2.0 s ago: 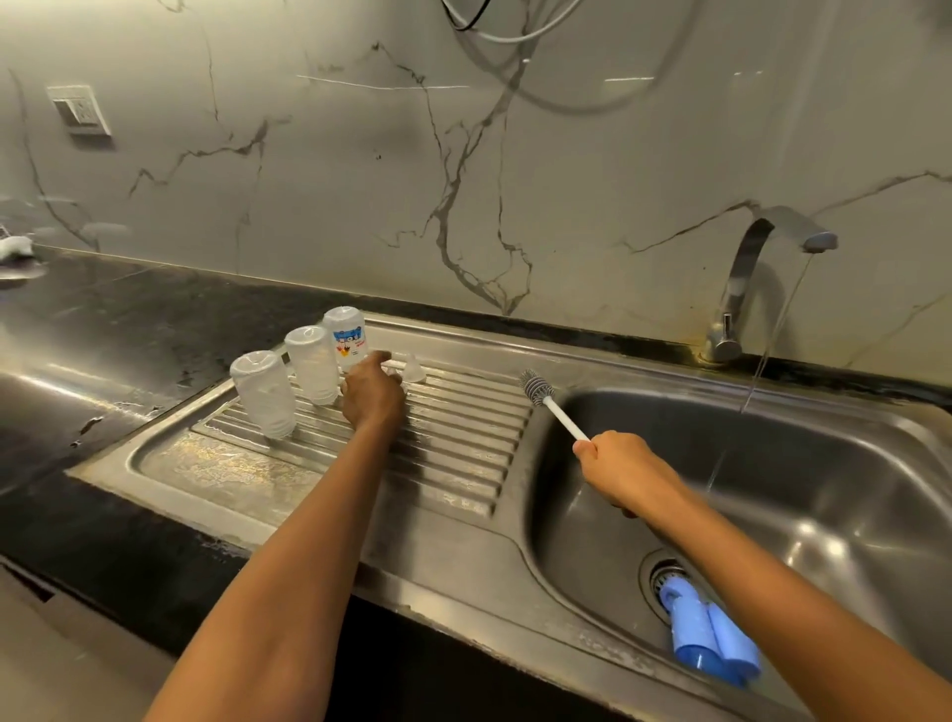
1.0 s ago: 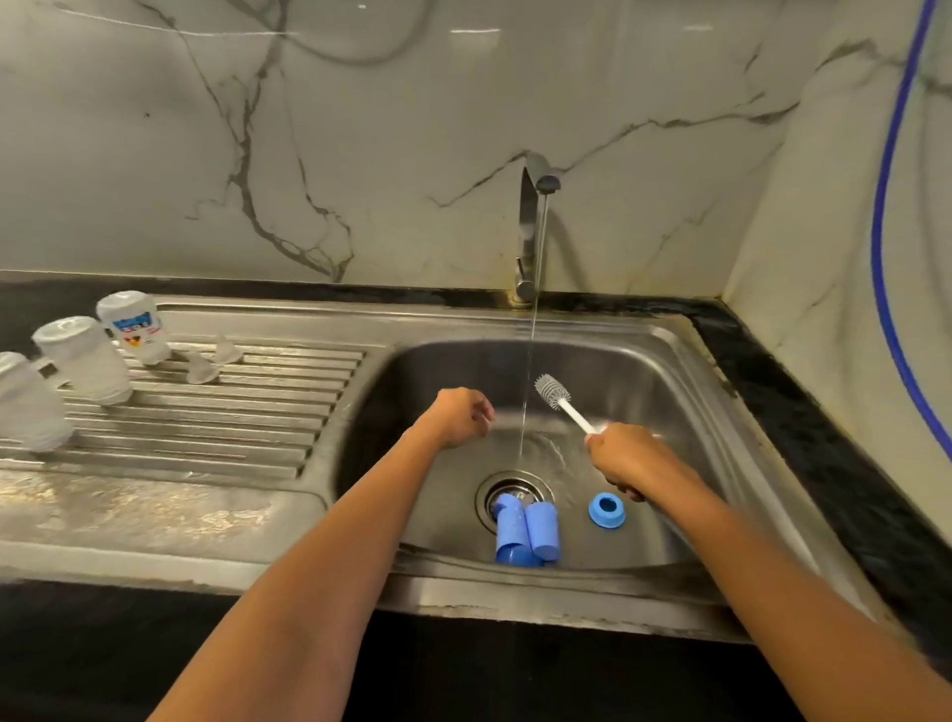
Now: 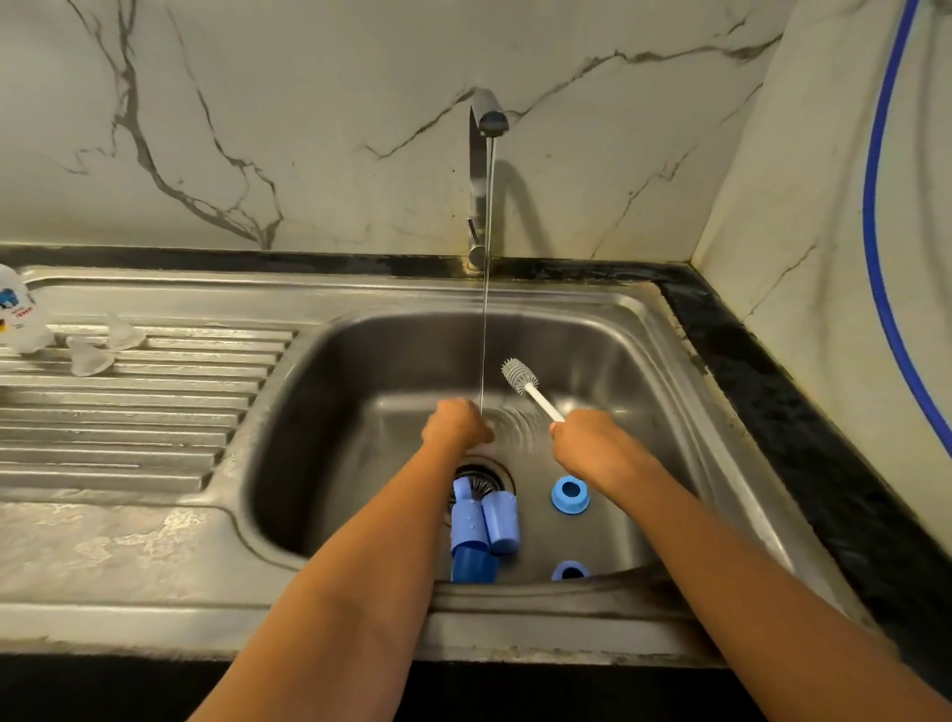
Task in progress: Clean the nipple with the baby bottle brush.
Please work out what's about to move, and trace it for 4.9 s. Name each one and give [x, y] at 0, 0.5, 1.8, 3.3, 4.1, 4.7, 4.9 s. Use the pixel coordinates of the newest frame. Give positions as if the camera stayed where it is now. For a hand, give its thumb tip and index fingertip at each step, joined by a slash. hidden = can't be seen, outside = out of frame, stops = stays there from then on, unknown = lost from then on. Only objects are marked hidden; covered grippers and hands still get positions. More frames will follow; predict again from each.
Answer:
grey and white bottle brush: [580, 441] [588, 420] [575, 411] [559, 428] [579, 417] stops
clear silicone nipple: [472, 389] [478, 340] [455, 349] [434, 334] [477, 340] [465, 343] [461, 337]
left hand: [496, 437]/[478, 432] [478, 334]/[482, 335] [451, 351]/[444, 341] [447, 342]/[451, 346] [474, 348]/[491, 352] [457, 335]/[475, 344] [473, 342]/[473, 337]
right hand: [561, 426]/[564, 438] [571, 399]/[567, 404] [558, 387]/[553, 400] [535, 403]/[541, 435] [550, 385]/[556, 418] [548, 390]/[556, 428] [544, 391]/[554, 427]

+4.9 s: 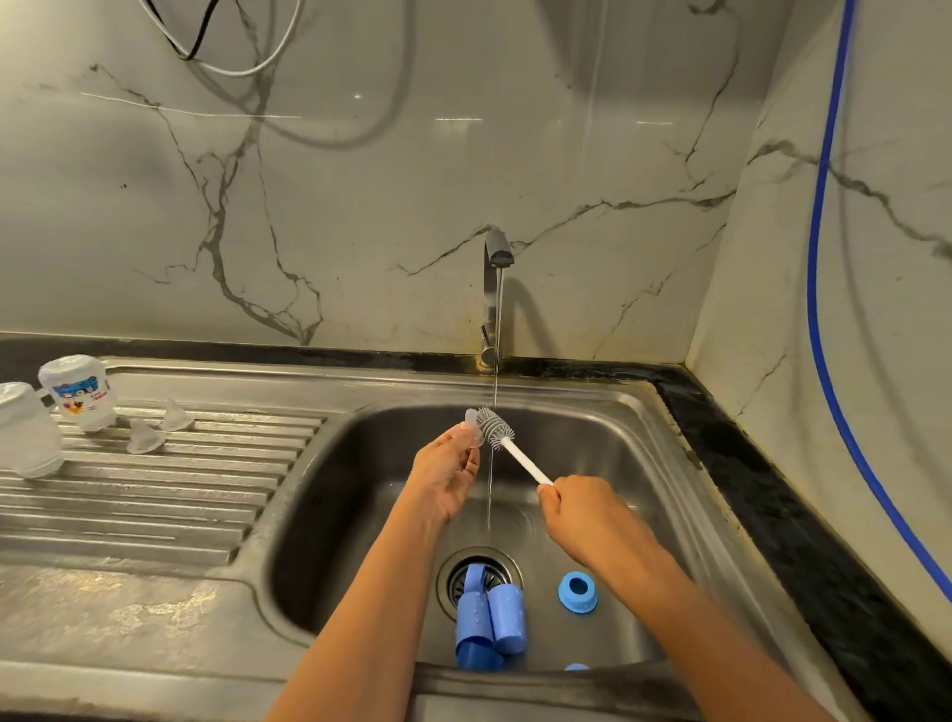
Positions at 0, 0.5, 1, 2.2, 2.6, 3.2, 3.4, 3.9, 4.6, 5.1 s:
grey and white bottle brush: [574, 509] [575, 515] [580, 496] [574, 512] [589, 498] [610, 507] [583, 496] [580, 510] [596, 522] [624, 527]
clear silicone nipple: [472, 427] [465, 429] [479, 450] [465, 435] [474, 434] [458, 418] [470, 425] [460, 427] [457, 438] [483, 429]
left hand: [482, 432]/[483, 427] [456, 419]/[468, 427] [471, 436]/[472, 439] [465, 430]/[447, 417] [466, 424]/[454, 427] [452, 429]/[440, 428] [470, 429]/[466, 424] [463, 427]/[460, 414] [459, 438]/[447, 430] [487, 431]/[475, 424]
right hand: [547, 480]/[556, 515] [543, 486]/[556, 522] [556, 466]/[561, 497] [549, 481]/[553, 513] [566, 467]/[570, 498] [585, 482]/[587, 497] [552, 466]/[561, 502] [550, 488]/[568, 526] [571, 507]/[570, 521] [613, 516]/[605, 512]

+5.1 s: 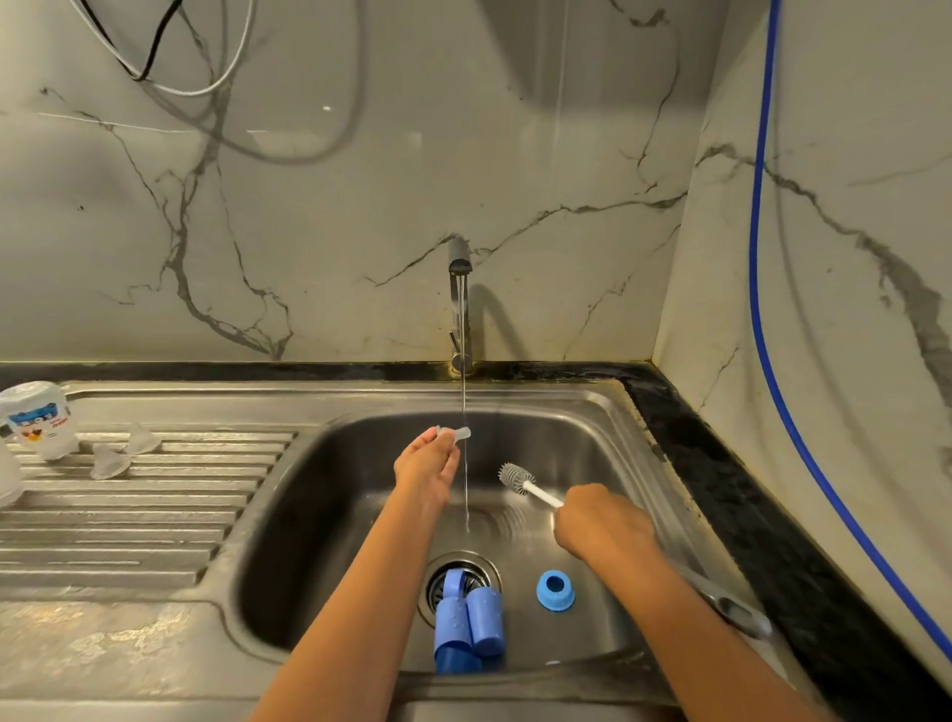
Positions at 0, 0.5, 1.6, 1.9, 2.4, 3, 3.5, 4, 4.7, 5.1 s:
grey and white bottle brush: [592, 523] [580, 527] [574, 495] [561, 507] [515, 528] [489, 579] [499, 594] [509, 609] [507, 615] [504, 572]
clear silicone nipple: [454, 435] [459, 427] [463, 430] [456, 437] [424, 413] [423, 509] [403, 447] [439, 487] [438, 500] [402, 440]
left hand: [457, 436]/[446, 430] [457, 421]/[451, 413] [456, 431]/[473, 437] [462, 438]/[475, 433] [424, 394]/[423, 395] [420, 499]/[430, 502] [393, 443]/[426, 428] [435, 490]/[456, 495] [440, 499]/[459, 500] [397, 430]/[434, 420]
right hand: [580, 513]/[574, 510] [561, 514]/[559, 520] [541, 461]/[550, 483] [530, 472]/[538, 492] [466, 476]/[497, 503] [467, 567]/[470, 600] unknown

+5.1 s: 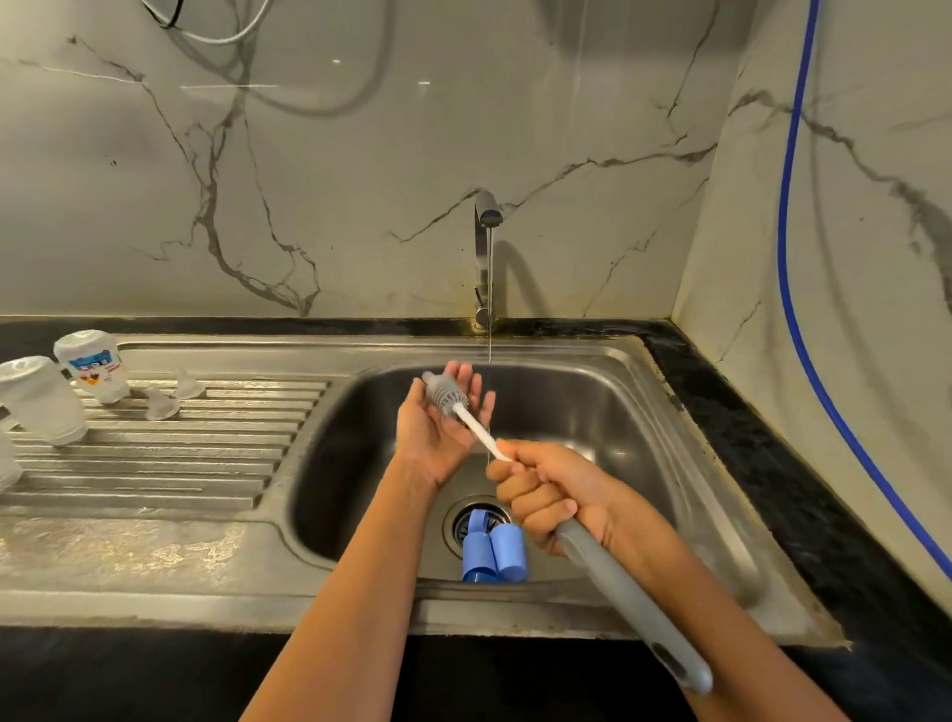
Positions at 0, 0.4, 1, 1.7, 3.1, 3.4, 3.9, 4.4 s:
grey and white bottle brush: [535, 496] [539, 529] [530, 505] [534, 487] [546, 497] [565, 486] stops
clear silicone nipple: [434, 386] [471, 433] [433, 383] [436, 370] [485, 338] [489, 348] [487, 344] [492, 336]
left hand: [429, 376]/[464, 367] [462, 413]/[483, 432] [427, 378]/[449, 375] [425, 370]/[457, 361] [480, 330]/[485, 344] [483, 351]/[500, 352] [490, 337]/[481, 329] [490, 341]/[490, 336]
right hand: [481, 451]/[517, 470] [506, 493]/[511, 525] [488, 457]/[509, 486] [482, 433]/[520, 460] [534, 465]/[529, 475] [551, 453]/[544, 460] [558, 451]/[548, 455] [552, 444]/[549, 462]

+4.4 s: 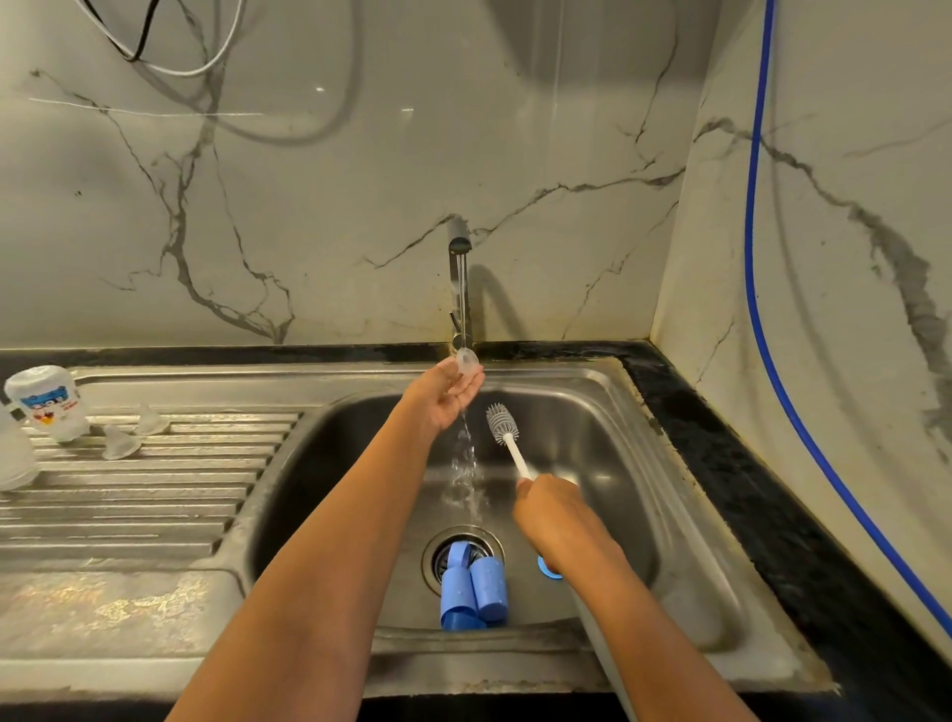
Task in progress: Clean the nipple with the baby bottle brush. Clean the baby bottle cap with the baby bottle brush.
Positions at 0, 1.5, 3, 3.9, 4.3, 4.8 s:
grey and white bottle brush: [547, 515] [498, 539] [433, 510] [584, 516] [592, 515] [576, 506]
clear silicone nipple: [467, 362] [348, 411] [70, 479] stops
blue bottle ring cap: [547, 569] [547, 569] [547, 569] [547, 569] [553, 557] [471, 426]
left hand: [465, 367]/[466, 362] [351, 399]/[341, 395] [219, 407]/[200, 392] [480, 502]/[490, 493] [533, 572]/[549, 545] [471, 425]/[470, 436]
right hand: [527, 475]/[526, 493] [470, 495]/[470, 522] [407, 471]/[403, 502] [568, 500]/[565, 509] [571, 498]/[571, 503] [565, 497]/[565, 512]

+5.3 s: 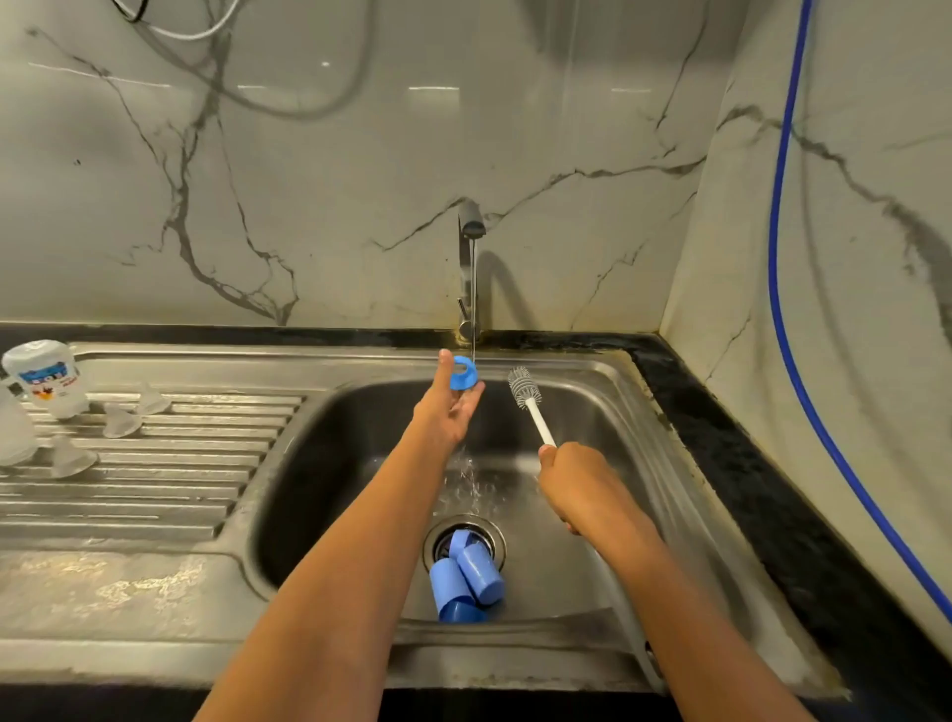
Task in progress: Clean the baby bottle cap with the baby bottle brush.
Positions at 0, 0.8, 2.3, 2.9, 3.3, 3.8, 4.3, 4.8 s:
grey and white bottle brush: [570, 482] [525, 513] [538, 527] [542, 542] [553, 530] [549, 527] [558, 509] [561, 520]
blue bottle ring cap: [463, 374] [443, 431] [468, 436] [445, 437] [465, 427] [449, 421] [477, 417] [497, 435]
left hand: [454, 353]/[468, 373] [437, 412]/[446, 415] [457, 422]/[469, 419] [432, 416]/[437, 415] [454, 414]/[460, 413] [431, 410]/[454, 401] [481, 413]/[492, 410] [500, 435]/[509, 416]
right hand: [554, 449]/[547, 463] [493, 471]/[499, 513] [505, 481]/[517, 512] [497, 491]/[522, 526] [513, 477]/[532, 511] [509, 474]/[531, 512] [525, 461]/[534, 497] [531, 472]/[538, 503]

